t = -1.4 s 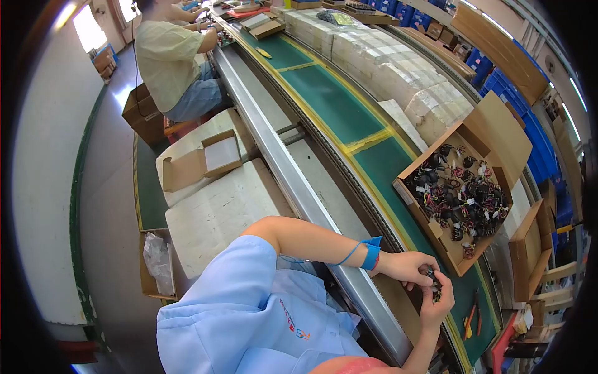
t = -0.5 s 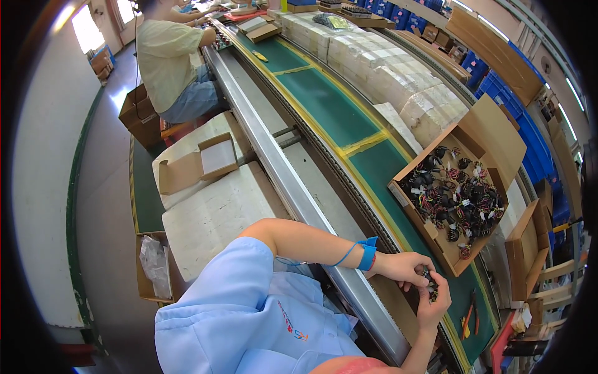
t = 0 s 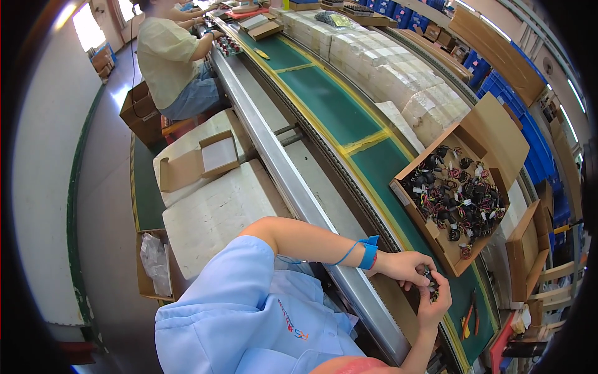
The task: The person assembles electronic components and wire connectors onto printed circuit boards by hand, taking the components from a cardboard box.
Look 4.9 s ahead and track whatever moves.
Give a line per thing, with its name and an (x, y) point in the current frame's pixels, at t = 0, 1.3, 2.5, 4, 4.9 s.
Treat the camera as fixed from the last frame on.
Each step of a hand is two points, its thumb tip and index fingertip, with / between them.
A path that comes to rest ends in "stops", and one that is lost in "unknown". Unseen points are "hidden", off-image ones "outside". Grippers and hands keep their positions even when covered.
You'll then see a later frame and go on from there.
green circuit board with red capacitors: (232, 50) (293, 141) (401, 269) (398, 285) (398, 285)
green circuit board with red capacitors: (225, 42) (277, 105) (379, 224) (370, 235) (370, 235)
black round component with colored wires: (428, 280) (449, 282) (407, 294) (412, 298) (412, 298)
black round component with colored wires: hidden hidden hidden (478, 234) (362, 320)
left hand: (426, 283)/(432, 274) (278, 108)/(279, 102) (372, 274)/(367, 252) (368, 273)/(370, 257) (350, 335)/(376, 315)
right hand: (423, 282)/(433, 274) (443, 285)/(452, 275) (402, 303)/(411, 290) (467, 251)/(471, 243) (371, 336)/(376, 321)

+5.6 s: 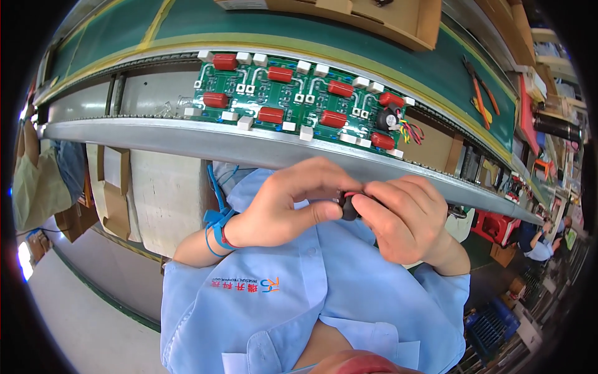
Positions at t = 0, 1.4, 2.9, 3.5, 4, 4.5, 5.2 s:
black round component with colored wires: (349, 205) (358, 108) (353, 100) (351, 104) (354, 103) (352, 103) (348, 104)
left hand: (343, 219)/(349, 184) (275, 104)/(261, 77) (270, 99)/(259, 80) (272, 102)/(260, 85) (270, 103)/(263, 85) (271, 105)/(263, 87) (329, 110)/(360, 81)
right hand: (358, 209)/(361, 199) (354, 117)/(349, 95) (354, 109)/(347, 94) (351, 110)/(355, 104) (363, 111)/(360, 108) (366, 113)/(350, 100) (414, 94)/(423, 73)

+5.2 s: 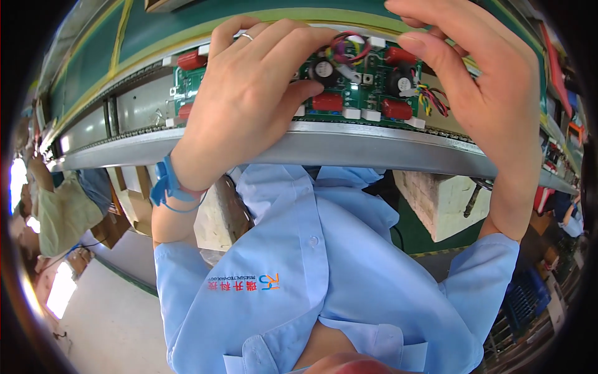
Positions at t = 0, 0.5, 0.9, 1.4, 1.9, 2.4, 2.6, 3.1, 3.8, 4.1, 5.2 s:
green circuit board with red capacitors: (364, 82) (364, 82) (364, 82) (364, 82) (364, 82) (408, 91) (457, 103) (456, 97) (473, 109) stops
green circuit board with red capacitors: (201, 86) (201, 86) (201, 86) (201, 86) (201, 86) (201, 86) (201, 86) (201, 86) (262, 77) (335, 74) (342, 76)
black round component with colored wires: (404, 83) (422, 76) (402, 87) (406, 86) (412, 82) (496, 127) stops
black round component with colored wires: (323, 71) (341, 68) (344, 64) (345, 60) (345, 61) (450, 97) stops
black round component with colored wires: hidden hidden hidden hidden hidden hidden hidden hidden outside outside (363, 147)
left hand: (305, 82)/(330, 39) (275, 81)/(324, 60) (286, 87)/(336, 64) (298, 90)/(340, 63) (301, 96)/(345, 68) (348, 89)/(399, 67) (413, 95)/(453, 77) (311, 56)/(343, 3) (206, 82)/(201, 94) (285, 84)/(266, 86) (351, 149)/(356, 122)
right hand: (403, 42)/(410, 11) (426, 108)/(428, 79) (405, 143)/(404, 84) (414, 135)/(404, 85) (413, 132)/(407, 84) (466, 167)/(477, 130) (422, 202)/(418, 178) (485, 149)/(484, 118) outside outside (366, 171)/(359, 143)

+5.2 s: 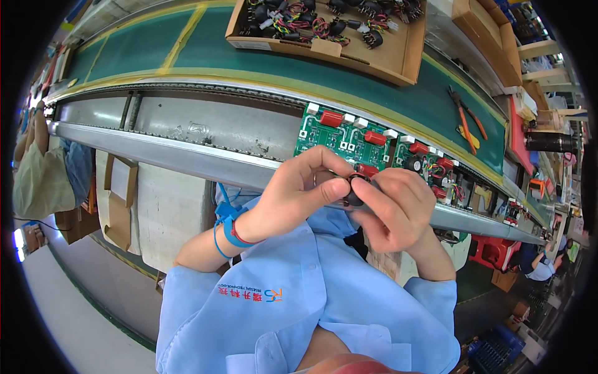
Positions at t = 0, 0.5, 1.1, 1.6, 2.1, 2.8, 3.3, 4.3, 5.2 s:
black round component with colored wires: (353, 191) (382, 156) (376, 153) (378, 156) (379, 154) (381, 155) (385, 156) (394, 152) (394, 156)
left hand: (347, 189)/(351, 173) (330, 173)/(335, 156) (328, 173)/(336, 158) (326, 179)/(334, 158) (327, 173)/(336, 159) (326, 175)/(337, 159) (328, 174)/(337, 159) (324, 172)/(334, 159) (338, 166)/(348, 156)
right hand: (353, 207)/(355, 183) (384, 169)/(387, 145) (381, 164)/(378, 142) (383, 165)/(379, 144) (380, 162)/(377, 140) (382, 163)/(377, 141) (386, 164)/(381, 141) (389, 159)/(381, 140) (394, 165)/(383, 147)

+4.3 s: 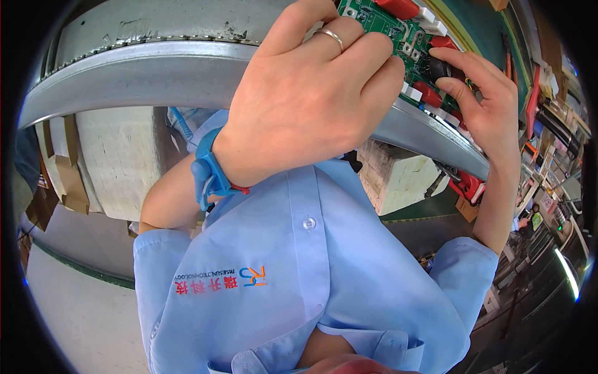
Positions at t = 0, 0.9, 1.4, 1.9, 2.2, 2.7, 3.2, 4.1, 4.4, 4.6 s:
black round component with colored wires: (439, 70) (435, 74) (431, 76) (427, 68) (436, 73) (443, 83) (443, 83) (443, 83) hidden hidden
black round component with colored wires: hidden hidden hidden hidden hidden hidden hidden (419, 147) (451, 87) (430, 60)
left hand: (365, 80)/(392, 62) (382, 72)/(406, 62) (375, 75)/(396, 59) (367, 69)/(389, 56) (367, 79)/(392, 60) (387, 91)/(412, 77) (384, 82)/(418, 71) (403, 157)/(402, 105) (377, 114)/(405, 83) (356, 89)/(391, 55)
right hand: (440, 79)/(436, 52) (442, 88)/(440, 62) (434, 89)/(441, 65) (437, 79)/(435, 54) (443, 80)/(457, 54) unknown

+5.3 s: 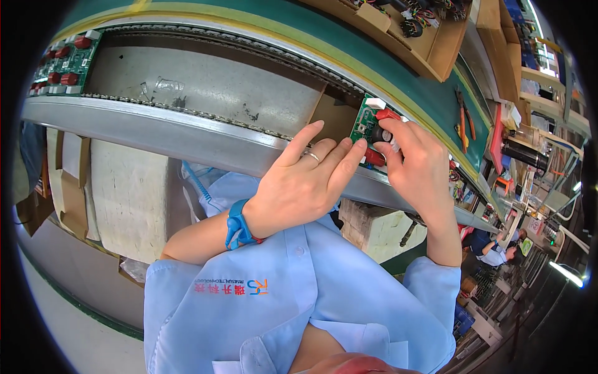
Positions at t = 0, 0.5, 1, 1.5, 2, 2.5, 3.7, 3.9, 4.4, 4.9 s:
green circuit board with red capacitors: (385, 138) (385, 138) (385, 138) (385, 138) (419, 155) (448, 178) (458, 187) stops
green circuit board with red capacitors: (75, 65) (75, 65) (75, 65) (75, 65) (75, 65) (86, 62) (362, 125) (374, 131) stops
black round component with colored wires: (381, 136) (380, 135) (380, 138) (384, 136) hidden hidden hidden (457, 185) stops
black round component with colored wires: hidden hidden hidden hidden hidden hidden (454, 21) (374, 154) (371, 209) (397, 145)
left hand: (337, 169)/(358, 140) (336, 167)/(360, 139) (332, 170)/(356, 139) (333, 167)/(357, 138) (72, 87)/(63, 69) unknown
right hand: (381, 149)/(385, 126) (386, 146)/(385, 126) (388, 146)/(380, 125) (387, 144)/(380, 122) (421, 160)/(423, 146) (445, 183)/(449, 170) (457, 28)/(453, 10) (395, 150)/(391, 130) (374, 210)/(390, 200) (391, 157)/(404, 137)

